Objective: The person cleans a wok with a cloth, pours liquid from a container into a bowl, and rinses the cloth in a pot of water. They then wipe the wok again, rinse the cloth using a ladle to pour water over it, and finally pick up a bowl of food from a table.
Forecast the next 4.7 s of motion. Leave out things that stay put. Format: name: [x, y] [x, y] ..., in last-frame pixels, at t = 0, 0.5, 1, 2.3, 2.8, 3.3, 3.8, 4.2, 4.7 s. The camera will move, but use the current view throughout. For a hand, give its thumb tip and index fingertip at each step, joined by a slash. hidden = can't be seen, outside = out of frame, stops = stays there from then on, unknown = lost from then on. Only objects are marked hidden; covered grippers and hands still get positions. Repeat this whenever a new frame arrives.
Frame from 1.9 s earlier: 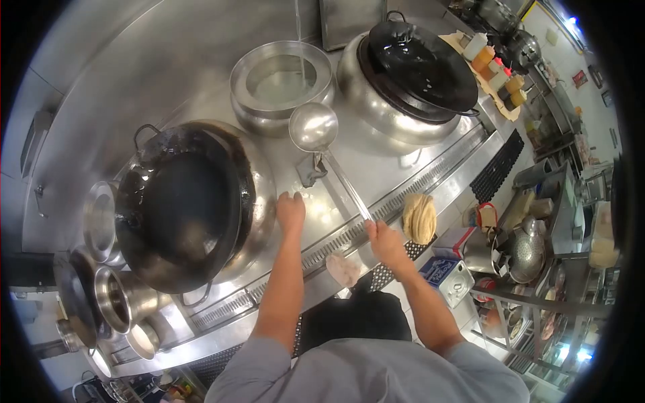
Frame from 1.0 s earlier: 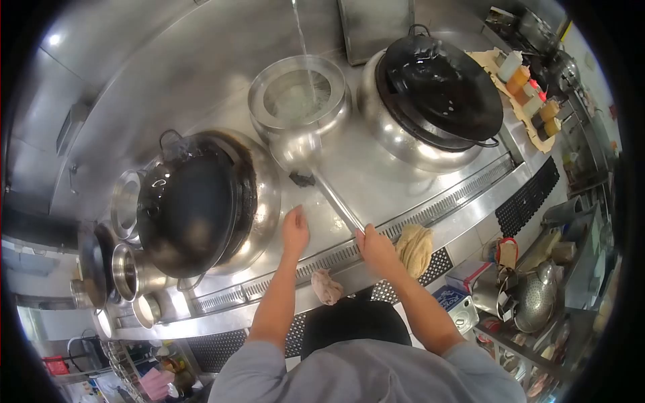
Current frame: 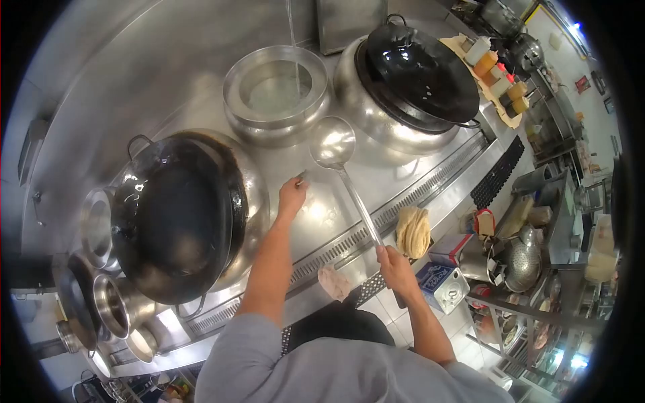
long steel ladle with wooden grip: [356, 198] [331, 181] [336, 189] hidden [333, 168] [285, 114] [317, 150] [293, 99] [328, 130]
dark grey cloth: [300, 178] [300, 186] [297, 187] hidden [302, 158] [299, 165] [294, 164] [300, 161] [304, 163]
left hand: [306, 183]/[301, 184] [296, 180]/[294, 185] [295, 186]/[297, 183] [313, 173]/[307, 166] [307, 141]/[303, 148] [299, 152]/[298, 154] [294, 143]/[294, 140] [296, 162]/[299, 151] [312, 145]/[310, 142]
right hand: [381, 248]/[383, 262] [367, 238]/[372, 248] [361, 241]/[369, 250] [325, 153]/[316, 147] [360, 222]/[356, 219] [289, 141]/[292, 131] [339, 198]/[333, 195] [306, 133]/[310, 119] [361, 167]/[361, 171]

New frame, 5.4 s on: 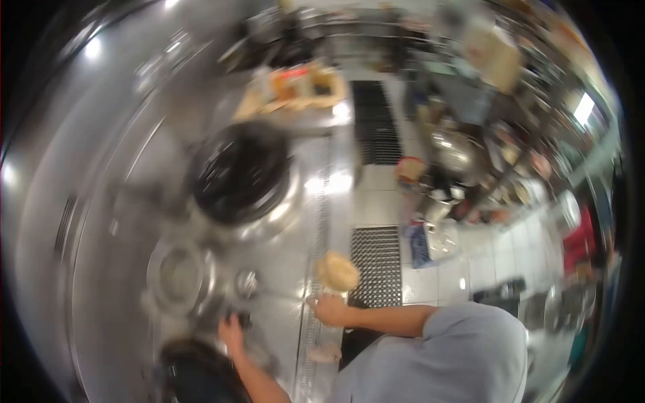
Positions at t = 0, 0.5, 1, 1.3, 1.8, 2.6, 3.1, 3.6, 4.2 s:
long steel ladle with wooden grip: [282, 295] [281, 296] [281, 296] [281, 296] [281, 296] [206, 277] [204, 268] [211, 279] [276, 289]
dark grey cloth: [241, 319] [233, 329] [210, 302] [222, 311] [240, 325] [229, 311] [224, 303] [222, 303] [233, 321]
left hand: [232, 316]/[226, 317] [234, 324]/[236, 316] [209, 300]/[219, 296] [223, 289]/[231, 303] [226, 305]/[237, 313] [223, 317]/[216, 316] [216, 299]/[213, 296] [215, 294]/[211, 295] [224, 309]/[222, 314]
right hand: [312, 313]/[301, 297] [225, 310]/[230, 307] [216, 318]/[219, 319] [241, 348]/[243, 341] [256, 347]/[248, 344] [201, 283]/[205, 287] [210, 279]/[211, 275] [209, 285]/[209, 290] [302, 309]/[294, 294]

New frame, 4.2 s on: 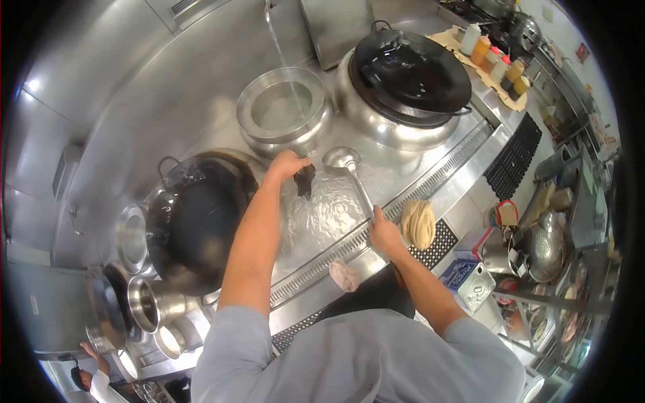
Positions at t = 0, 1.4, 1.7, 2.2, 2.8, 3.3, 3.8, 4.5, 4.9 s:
long steel ladle with wooden grip: [361, 188] [357, 205] [357, 205] [357, 205] [357, 205] [347, 146] [311, 120] [312, 119] [347, 132]
dark grey cloth: [304, 179] hidden hidden hidden [318, 179] [289, 184] [304, 181] [303, 153] [310, 152]
left hand: [309, 163]/[299, 166] [321, 166]/[320, 160] [348, 144]/[350, 155] [330, 159]/[320, 165] [296, 175]/[299, 171] [291, 194]/[290, 190] [294, 165]/[290, 170] [302, 148]/[293, 148] [311, 146]/[301, 148]
right hand: [373, 225]/[378, 207] [308, 188]/[304, 178] [308, 210]/[309, 204] [293, 214]/[289, 210] [345, 195]/[349, 183] [353, 174]/[360, 170] [313, 116]/[307, 122] [319, 114]/[313, 120] [378, 150]/[371, 138]

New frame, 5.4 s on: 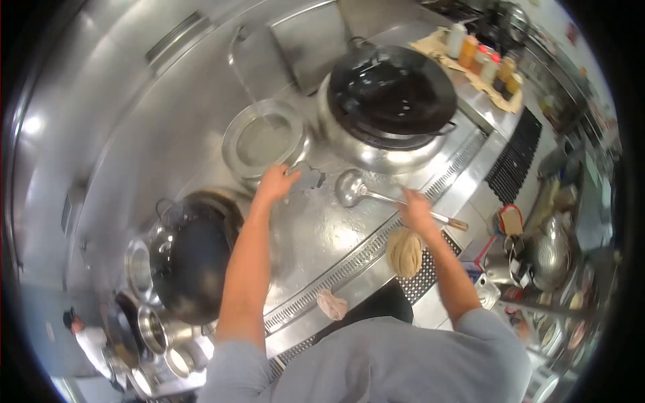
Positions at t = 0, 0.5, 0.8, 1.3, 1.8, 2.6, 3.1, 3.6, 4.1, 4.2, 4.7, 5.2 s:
long steel ladle with wooden grip: [388, 199] [405, 206] [405, 206] [405, 206] [405, 206] [405, 206] [405, 206] [405, 206] hidden hidden hidden hidden
dark grey cloth: [305, 177] hidden hidden hidden hidden [429, 327] [463, 393] outside outside hidden hidden hidden
left hand: [299, 173]/[286, 174] [292, 234]/[297, 224] [306, 220]/[309, 212] [316, 206]/[323, 208] [337, 203]/[324, 210] [432, 315]/[442, 301] [472, 392]/[473, 383] [477, 402]/[474, 399] outside unknown
right hand: [396, 207]/[399, 192] [288, 221]/[292, 216] [312, 206]/[310, 203] [287, 256]/[294, 253] [293, 256]/[299, 251] [441, 332]/[442, 318] [468, 399]/[476, 391] outside unknown

